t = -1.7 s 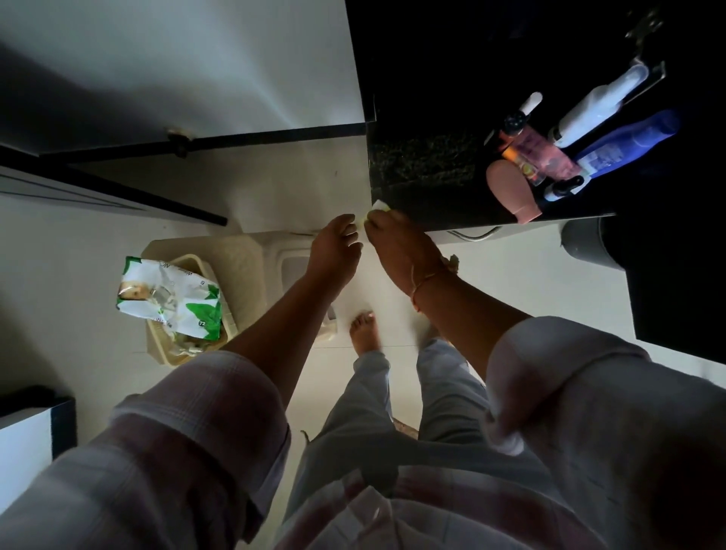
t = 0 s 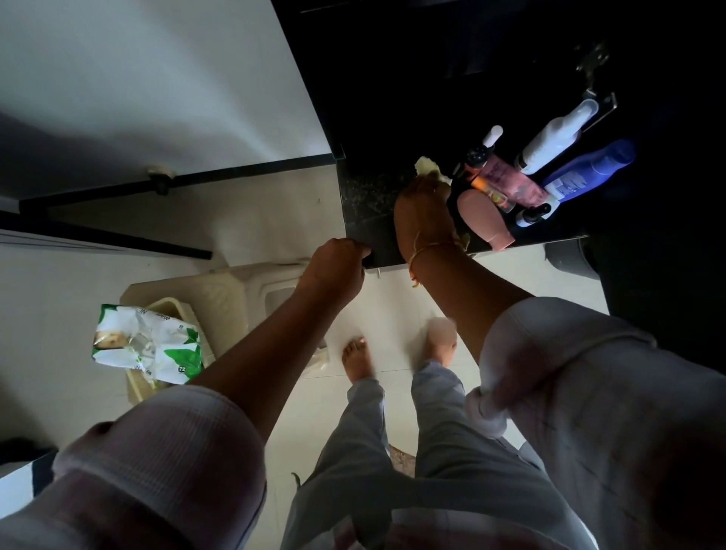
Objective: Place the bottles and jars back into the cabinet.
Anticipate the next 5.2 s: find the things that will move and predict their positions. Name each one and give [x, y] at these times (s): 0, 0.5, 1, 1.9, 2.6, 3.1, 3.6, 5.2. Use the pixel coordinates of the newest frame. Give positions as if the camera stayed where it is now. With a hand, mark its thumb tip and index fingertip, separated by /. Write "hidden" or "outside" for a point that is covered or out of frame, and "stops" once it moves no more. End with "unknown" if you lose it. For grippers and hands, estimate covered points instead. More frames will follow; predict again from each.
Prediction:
pale yellow wipe: [429, 169] [426, 181] [424, 192] [360, 226] [352, 218] [417, 171] [435, 144] [361, 245]
left hand: [358, 258]/[367, 253] [356, 259]/[366, 255] [353, 257]/[367, 257] [349, 272]/[358, 254] [331, 262]/[324, 228] [363, 259]/[366, 232] [365, 264]/[366, 228] [347, 258]/[348, 229]

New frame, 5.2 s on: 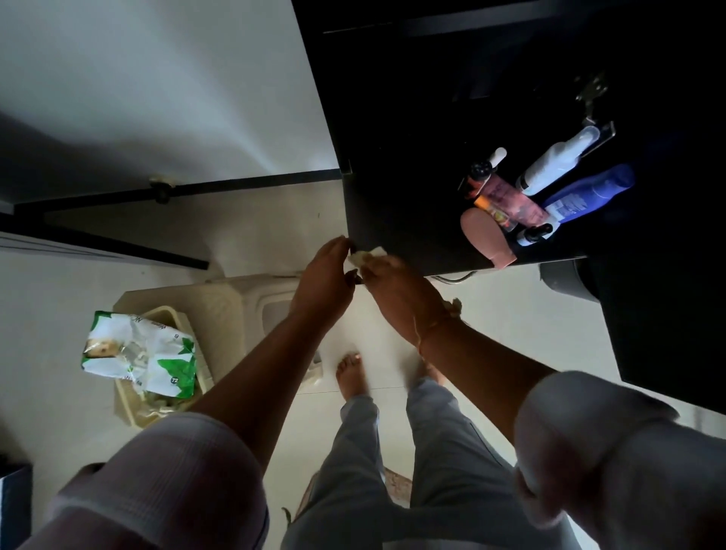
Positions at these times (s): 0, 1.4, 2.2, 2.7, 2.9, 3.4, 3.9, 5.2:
pale yellow wipe: [365, 259] [176, 345] [124, 376] [137, 370] stops
white spray bottle: [556, 161] [556, 161] [556, 161] [556, 161] [556, 161] [556, 161] [561, 164] outside
blue lotion bottle: [589, 194] [589, 194] [589, 194] [589, 194] [589, 194] [589, 194] [569, 200] outside
left hand: [351, 270]/[352, 242] [143, 352]/[150, 349] [173, 354]/[125, 345] [407, 287]/[397, 249] [467, 265]/[452, 224] [542, 199]/[541, 160] [575, 167]/[610, 107] outside
right hand: [372, 285]/[366, 264] [199, 362]/[195, 340] [228, 356]/[222, 327] [443, 287]/[437, 274] [518, 268]/[507, 260] [603, 226]/[634, 175] [610, 179]/[610, 164] outside

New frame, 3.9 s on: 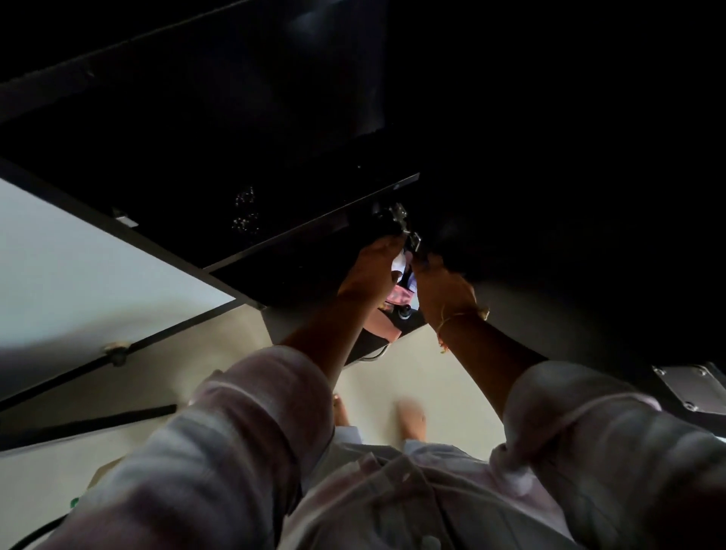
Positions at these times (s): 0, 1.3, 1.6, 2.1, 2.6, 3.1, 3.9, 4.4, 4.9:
white spray bottle: [399, 263] [353, 207] [308, 166] [258, 168] [238, 181] [235, 180] [220, 170] stops
blue lotion bottle: [414, 284] [392, 198] [375, 140] [380, 138] [378, 138] [376, 140] [381, 124] stops
peach plastic bottle: [381, 325] [381, 325] [381, 325] [381, 325] [381, 325] [381, 325] [381, 325] [372, 317] [369, 314]
left hand: [396, 272]/[400, 234] [349, 183]/[338, 149] [295, 121]/[277, 86] [234, 120]/[221, 97] [216, 143]/[200, 120] [232, 154]/[182, 115] [368, 317]/[364, 309] [388, 348]/[391, 323] [386, 339]/[389, 320]
right hand: [416, 276]/[417, 263] [393, 215]/[411, 169] [372, 133]/[390, 89] [373, 123]/[388, 83] [364, 115]/[381, 72] [365, 124]/[387, 58] [423, 294]/[428, 292] [404, 322]/[401, 300] [406, 308]/[407, 326]

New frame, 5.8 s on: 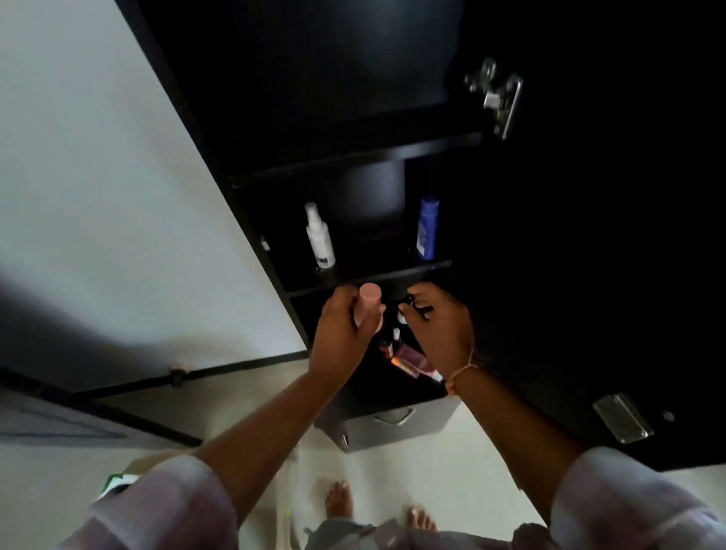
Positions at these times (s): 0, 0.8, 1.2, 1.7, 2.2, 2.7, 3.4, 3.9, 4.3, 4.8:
peach plastic bottle: [369, 306] outside outside outside outside outside outside stops
black-capped nail polish bottle: [405, 311] outside outside outside outside outside outside stops
left hand: [382, 305]/[369, 300] outside outside outside outside outside outside [354, 237]/[356, 235] [379, 337]/[376, 335] [388, 354]/[387, 330]
right hand: [402, 310]/[407, 295] outside outside outside outside outside outside [377, 201]/[383, 212] [414, 332]/[413, 336] [407, 370]/[410, 361]

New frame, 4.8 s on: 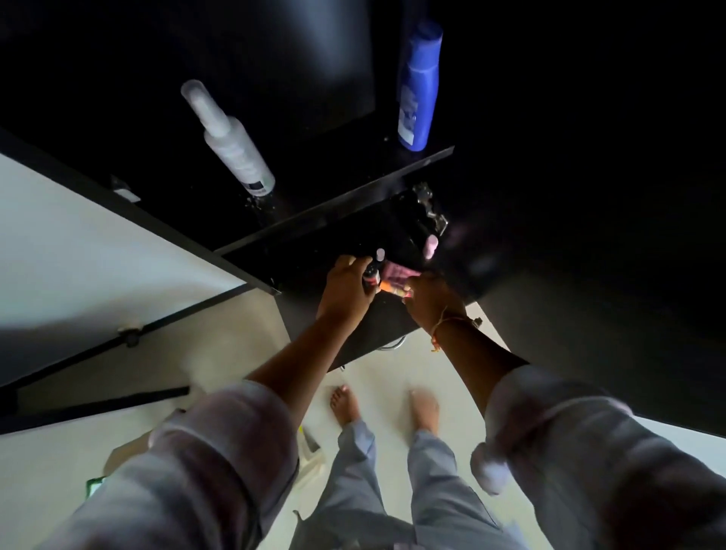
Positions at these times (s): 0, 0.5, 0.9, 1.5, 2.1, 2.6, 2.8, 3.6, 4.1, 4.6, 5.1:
black and red bottle: [371, 273] [367, 278] [349, 271] outside outside outside outside outside stops
orange lip balm stick: [395, 290] [390, 290] [391, 286] outside outside outside outside outside stops
left hand: [378, 286]/[369, 256] [374, 281]/[367, 264] [355, 278]/[343, 261] outside unknown
right hand: [404, 299]/[404, 286] [402, 291]/[400, 279] [398, 297]/[397, 282] [421, 51]/outside outside outside outside outside [440, 277]/[431, 280] [435, 305]/[434, 278] [425, 296]/[425, 279]

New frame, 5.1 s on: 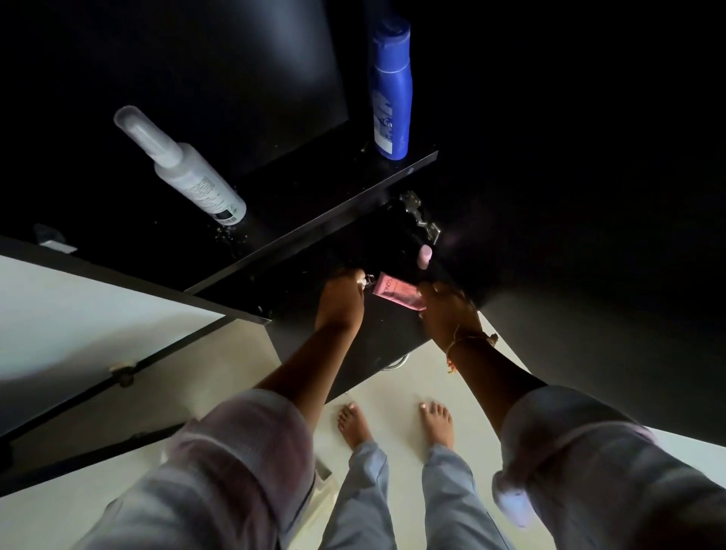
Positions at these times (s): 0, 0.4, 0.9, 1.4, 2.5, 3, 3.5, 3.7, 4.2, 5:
pink tube with white cap: [400, 293] [352, 279] [344, 242] [345, 239] [359, 243] [359, 243] [359, 243] [359, 243] hidden hidden
white-tipped dropper bottle: [366, 280] [289, 279] [282, 273] [284, 272] [281, 275] [281, 275] [281, 275] [281, 275] hidden hidden
small light pink bottle: [424, 256] [424, 256] hidden hidden hidden [409, 269] [411, 114] hidden hidden hidden
left hand: [356, 282]/[359, 273] [284, 280]/[285, 270] [271, 271]/[271, 262] [279, 273]/[273, 262] [377, 326]/[364, 309] [368, 307]/[352, 283] [345, 195]/[306, 129] unknown
right hand: [424, 310]/[422, 292] [378, 292]/[371, 274] [372, 240]/[369, 225] [373, 236]/[369, 222] [415, 260]/[421, 250] [419, 263]/[415, 266] [457, 81]/[451, 59] unknown

